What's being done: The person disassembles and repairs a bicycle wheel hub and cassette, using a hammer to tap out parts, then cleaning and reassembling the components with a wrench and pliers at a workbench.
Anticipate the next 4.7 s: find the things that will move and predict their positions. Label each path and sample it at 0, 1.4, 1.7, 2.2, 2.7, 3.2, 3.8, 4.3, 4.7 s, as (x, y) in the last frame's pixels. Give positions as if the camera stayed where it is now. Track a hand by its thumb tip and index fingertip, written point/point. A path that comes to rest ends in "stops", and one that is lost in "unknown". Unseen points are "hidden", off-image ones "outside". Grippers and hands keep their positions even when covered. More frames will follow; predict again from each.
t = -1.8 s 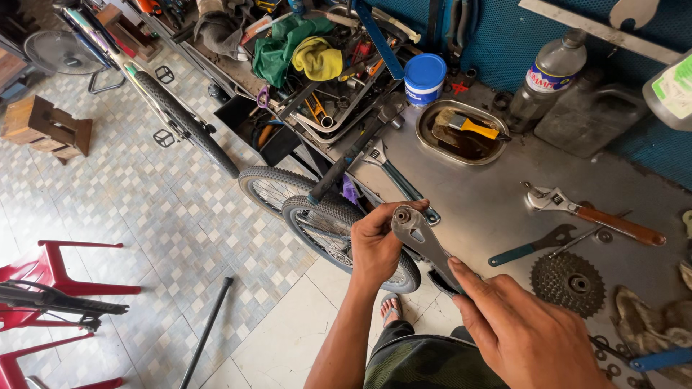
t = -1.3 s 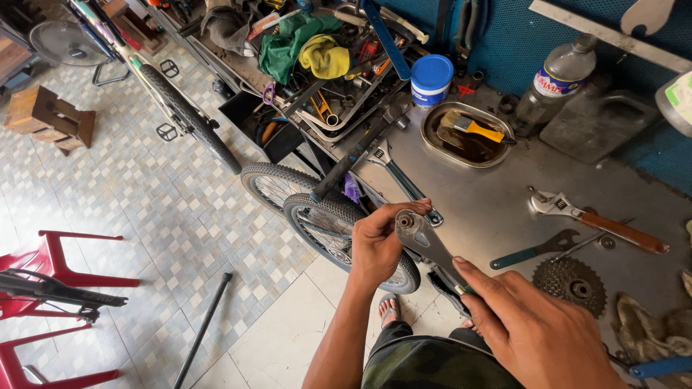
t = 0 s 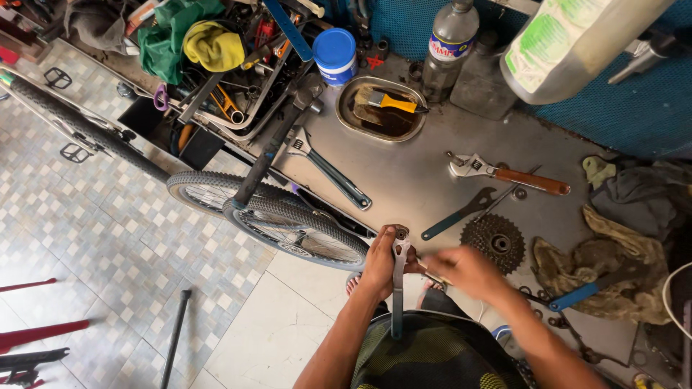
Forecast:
flat cone wrench with teal handle: (398, 287) (395, 294) (391, 296) (391, 301) (403, 298) (403, 306) (397, 316) hidden hidden
adjustable wrench with orange-brown handle: (508, 175) (484, 261) (477, 261) (448, 282) (444, 286) (447, 293) (464, 299) (462, 300) (455, 292)
dark hub axle with cone nut: (401, 233) (411, 237) (407, 237) (405, 236) (411, 234) (413, 241) (416, 252) (415, 256) (412, 248)
left hand: (391, 227)/(405, 231) (399, 224)/(421, 235) (389, 216)/(417, 232) (382, 209)/(415, 231) (380, 210)/(415, 225) (389, 217)/(419, 235) (395, 226)/(427, 248) (398, 237)/(423, 260) (396, 237)/(421, 250)
right hand: (426, 263)/(429, 263) (455, 240)/(445, 246) (438, 246)/(430, 248) (420, 248)/(415, 248) (421, 248)/(417, 256) (419, 254)/(416, 259) (425, 265)/(422, 268) (428, 271)/(421, 264) (429, 265)/(419, 270)

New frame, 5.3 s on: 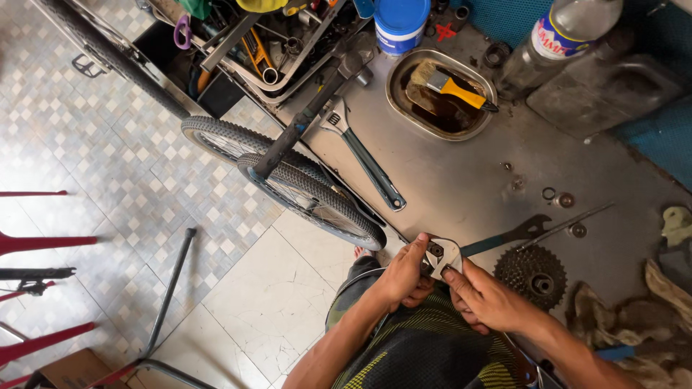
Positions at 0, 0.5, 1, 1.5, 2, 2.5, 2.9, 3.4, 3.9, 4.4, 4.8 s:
flat cone wrench with teal handle: hidden hidden hidden hidden hidden (383, 332) (362, 316) hidden hidden hidden hidden
adjustable wrench with orange-brown handle: (476, 307) (491, 291) (494, 290) (494, 303) (495, 314) (462, 304) (443, 297) (459, 245) (491, 256) (501, 256) (506, 252)
dark hub axle with cone nut: (435, 250) (444, 243) (448, 239) (408, 276) (454, 275) (418, 263) (403, 250) (414, 204) (431, 206) (439, 206) (443, 206)
left hand: (421, 232)/(438, 260) (429, 221)/(449, 252) (473, 258)/(462, 244) (435, 291)/(426, 267) (479, 303)/(473, 278) (436, 284)/(436, 261) (417, 272)/(422, 249) (437, 221)/(429, 209) (456, 226)/(449, 207) (464, 230)/(456, 212) (466, 231)/(461, 213)
right hand: (450, 274)/(436, 263) (462, 267)/(449, 267) (469, 280)/(469, 285) unknown

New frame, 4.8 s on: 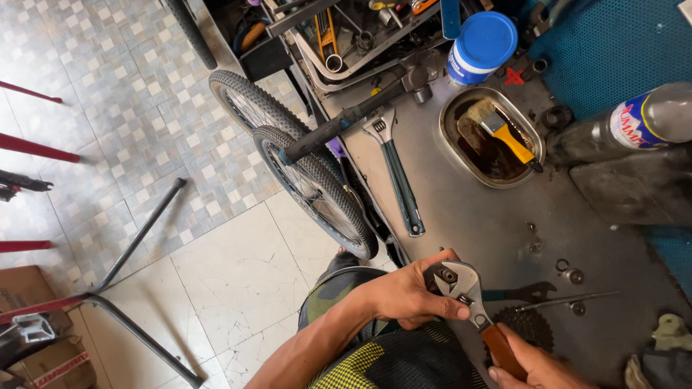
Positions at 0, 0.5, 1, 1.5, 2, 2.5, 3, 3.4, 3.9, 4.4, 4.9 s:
flat cone wrench with teal handle: hidden hidden (357, 318) (387, 320) (401, 345) (371, 311) (381, 272) (390, 241) (400, 296) (403, 292) (433, 260)
adjustable wrench with orange-brown handle: (488, 330) (507, 336) (514, 313) (532, 309) (544, 304) (554, 297) (539, 287) (553, 292) (496, 284) (496, 262) (506, 256)
dark hub axle with cone nut: (447, 276) (460, 289) (457, 285) (439, 255) (474, 292) (467, 271) (453, 261) (476, 258) (443, 258) (441, 242) (477, 211)
left hand: (463, 312)/(462, 288) (457, 322)/(464, 295) (440, 300)/(459, 274) (431, 295)/(450, 269) (410, 317)/(440, 302) (434, 261)/(444, 249) (435, 265)/(440, 240) (421, 249)/(426, 234) (451, 251)/(442, 254) (436, 227)/(452, 233) (472, 199)/(480, 204)
right hand: (492, 367)/(487, 325) (509, 365)/(504, 340) (501, 320)/(516, 327) (529, 318)/(510, 327) (528, 321)/(499, 294) (504, 295)/(499, 289) (493, 287)/(487, 277) (511, 291)/(507, 277) (482, 282)/(466, 274) (483, 271)/(494, 265) (492, 257)/(501, 254)

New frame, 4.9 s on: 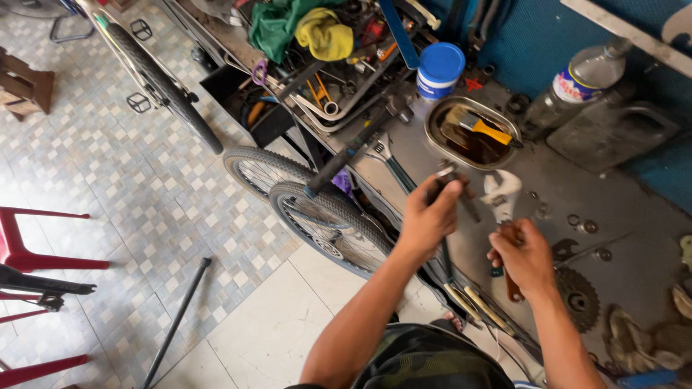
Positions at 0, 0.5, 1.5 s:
flat cone wrench with teal handle: (443, 249) (476, 229) hidden
adjustable wrench with orange-brown handle: (506, 232) (539, 233) (118, 169)
dark hub axle with cone nut: (463, 194) (493, 165) (92, 190)
left hand: (454, 186)/(463, 189) (490, 166)/(486, 158) (89, 185)/(99, 181)
right hand: (495, 237)/(501, 232) (527, 228)/(532, 228) (85, 165)/(95, 173)

